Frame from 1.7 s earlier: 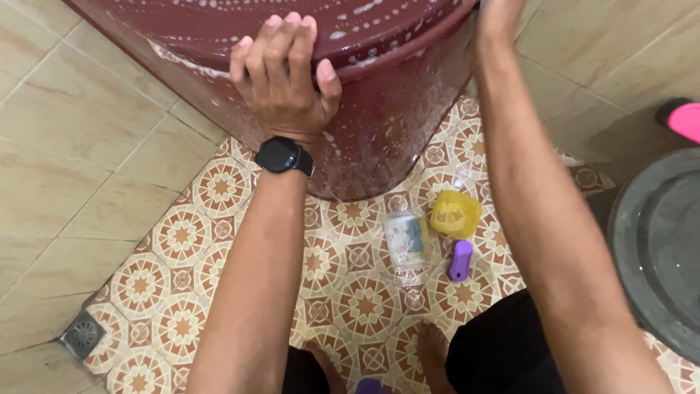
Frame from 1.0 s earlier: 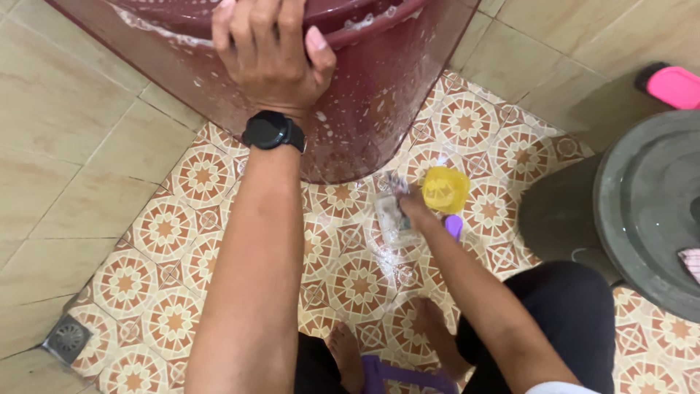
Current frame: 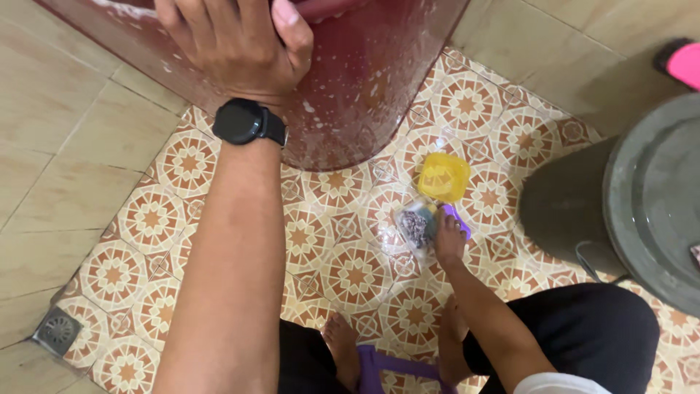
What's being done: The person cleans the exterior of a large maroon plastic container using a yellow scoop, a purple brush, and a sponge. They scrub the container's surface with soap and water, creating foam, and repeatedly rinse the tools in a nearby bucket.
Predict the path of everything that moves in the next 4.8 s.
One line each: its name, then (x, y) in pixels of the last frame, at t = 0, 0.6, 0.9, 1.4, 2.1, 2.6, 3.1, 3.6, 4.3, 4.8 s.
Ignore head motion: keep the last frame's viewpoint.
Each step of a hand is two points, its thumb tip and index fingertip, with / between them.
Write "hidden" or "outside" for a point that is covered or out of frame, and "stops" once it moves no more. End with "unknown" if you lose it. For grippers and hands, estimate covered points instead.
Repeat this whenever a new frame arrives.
yellow and blue sponge: (428, 220) (431, 206) (435, 197) (427, 199) outside outside outside outside (365, 66) (366, 81)
left hand: (280, 3)/outside (273, 10)/outside (270, 13)/outside (283, 15)/outside (274, 18)/outside (274, 12)/outside (277, 17)/outside (276, 16)/outside (274, 11)/outside (270, 42)/outside
right hand: (442, 231)/(443, 207) (429, 224)/(433, 210) (424, 227)/(421, 205) (416, 216)/(419, 206) (403, 23)/outside outside outside outside (355, 92)/(362, 72) (355, 92)/(354, 75)

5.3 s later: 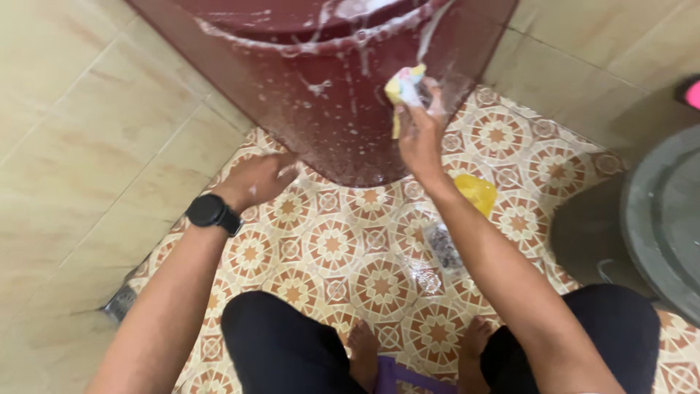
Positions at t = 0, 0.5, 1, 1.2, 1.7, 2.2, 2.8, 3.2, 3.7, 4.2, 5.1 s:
yellow and blue sponge: (406, 89) (409, 90) (408, 95) (411, 96) (412, 101) (411, 96) (409, 100) (407, 96) (343, 115) (365, 104) (368, 145)
left hand: (292, 175)/(294, 158) (344, 165)/(361, 200) (268, 103)/(271, 85) (281, 63)/(292, 54) (314, 62)/(359, 54) (435, 251)/(448, 206) (413, 292)/(406, 264) (371, 77)/(371, 63) (288, 16)/outside (284, 23)/outside (285, 21)/(282, 1)
right hand: (401, 106)/(398, 92) (405, 108)/(406, 75) (403, 112)/(409, 83) (400, 112)/(409, 81) (404, 116)/(415, 86) (397, 122)/(424, 101) (398, 116)/(417, 97) (395, 111)/(404, 96) (351, 123)/(350, 118) (376, 118)/(372, 110) (373, 164)/(356, 157)

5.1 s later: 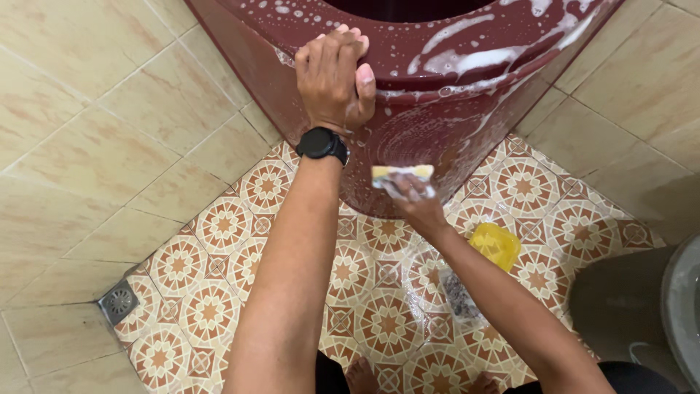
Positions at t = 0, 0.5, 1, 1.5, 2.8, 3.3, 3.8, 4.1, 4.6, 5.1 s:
yellow and blue sponge: (401, 176) (390, 180) (416, 177) (403, 197) (490, 273) (479, 297) (473, 289) (463, 280) (470, 278) (521, 87)
left hand: (365, 63)/(362, 42) (367, 68)/(359, 48) (365, 66)/(356, 45) (368, 70)/(358, 46) (349, 62)/(339, 42) (318, 75)/(311, 48) (302, 76)/(297, 70) (295, 67)/(304, 62) (336, 75)/(331, 49) (342, 65)/(335, 45)
right hand: (404, 195)/(388, 186) (404, 198)/(379, 188) (416, 181)/(416, 174) (411, 207)/(388, 198) (489, 279)/(492, 269) (481, 297)/(480, 295) (472, 294)/(478, 287) (461, 292)/(462, 287) (477, 281)/(485, 278) (502, 104)/(527, 90)

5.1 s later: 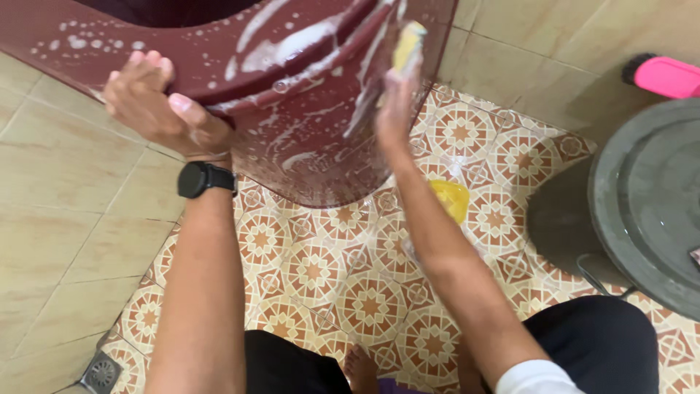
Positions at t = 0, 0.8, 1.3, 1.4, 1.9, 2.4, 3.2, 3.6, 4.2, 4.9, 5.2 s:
yellow and blue sponge: (408, 49) (437, 0) (429, 6) outside outside (445, 8) (426, 82) (420, 106) (400, 140) (426, 126) (400, 170)
left hand: (177, 91)/(172, 67) (191, 81)/(188, 56) (308, 64)/outside (319, 88)/outside (317, 92)/(262, 10) (317, 89)/(266, 6) (316, 98)/(270, 16) (311, 97)/(264, 17) (309, 86)/(264, 17) (302, 72)/(268, 20) (288, 50)/(269, 18)
right hand: (393, 73)/(417, 50) (419, 30)/(443, 15) (415, 18)/(418, 22) outside/(421, 5) (437, 14)/(435, 7) (435, 28)/(444, 6) outside (409, 101)/(403, 108) (393, 142)/(395, 143) (419, 125)/(401, 124) (384, 164)/(379, 161)

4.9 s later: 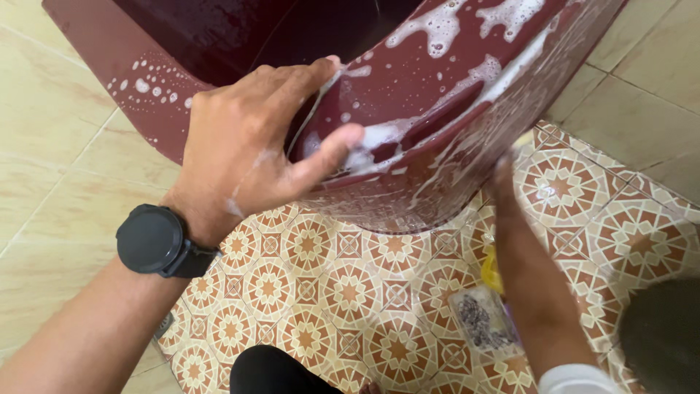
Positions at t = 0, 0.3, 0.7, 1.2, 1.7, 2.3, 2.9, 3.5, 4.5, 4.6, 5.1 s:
yellow and blue sponge: (522, 141) (473, 196) (488, 100) (444, 153) (427, 155) (447, 155) (423, 193) (408, 197) (400, 205) (422, 198) (473, 145)
left hand: (362, 142)/(329, 60) (347, 115)/(329, 62) (322, 104)/(318, 59) (314, 90)/(311, 53) (305, 86)/(301, 58) (307, 88)/(303, 67) (307, 87)/(298, 67) (308, 86)/(298, 74) (303, 86)/(294, 70) (306, 89)/(294, 74) (311, 80)/(295, 77)
right hand: (513, 139)/(490, 132) (456, 187)/(451, 177) (436, 143)/(465, 133) (427, 175)/(444, 158) (427, 172)/(445, 152) (445, 163)/(454, 137) (417, 183)/(426, 171) (406, 194)/(424, 176) (396, 205)/(408, 193) (417, 196)/(433, 181) (455, 160)/(489, 140)

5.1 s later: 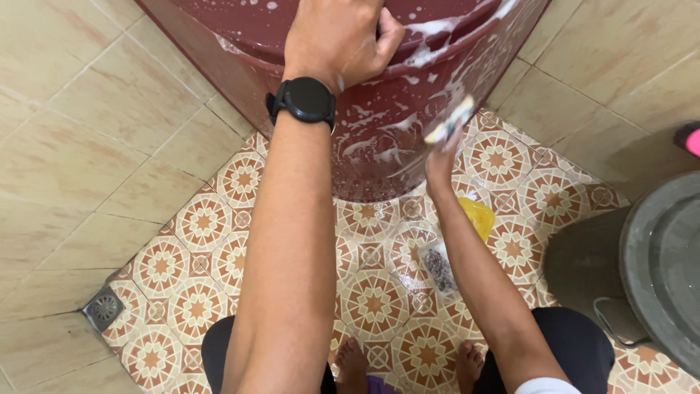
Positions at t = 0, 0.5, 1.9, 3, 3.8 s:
yellow and blue sponge: (451, 120) (432, 105) (414, 102) (467, 77) (454, 108)
right hand: (438, 131)/(462, 117) (429, 118)/(450, 102) (417, 117)/(430, 92) (456, 101)/(476, 71) (460, 104)/(479, 91)

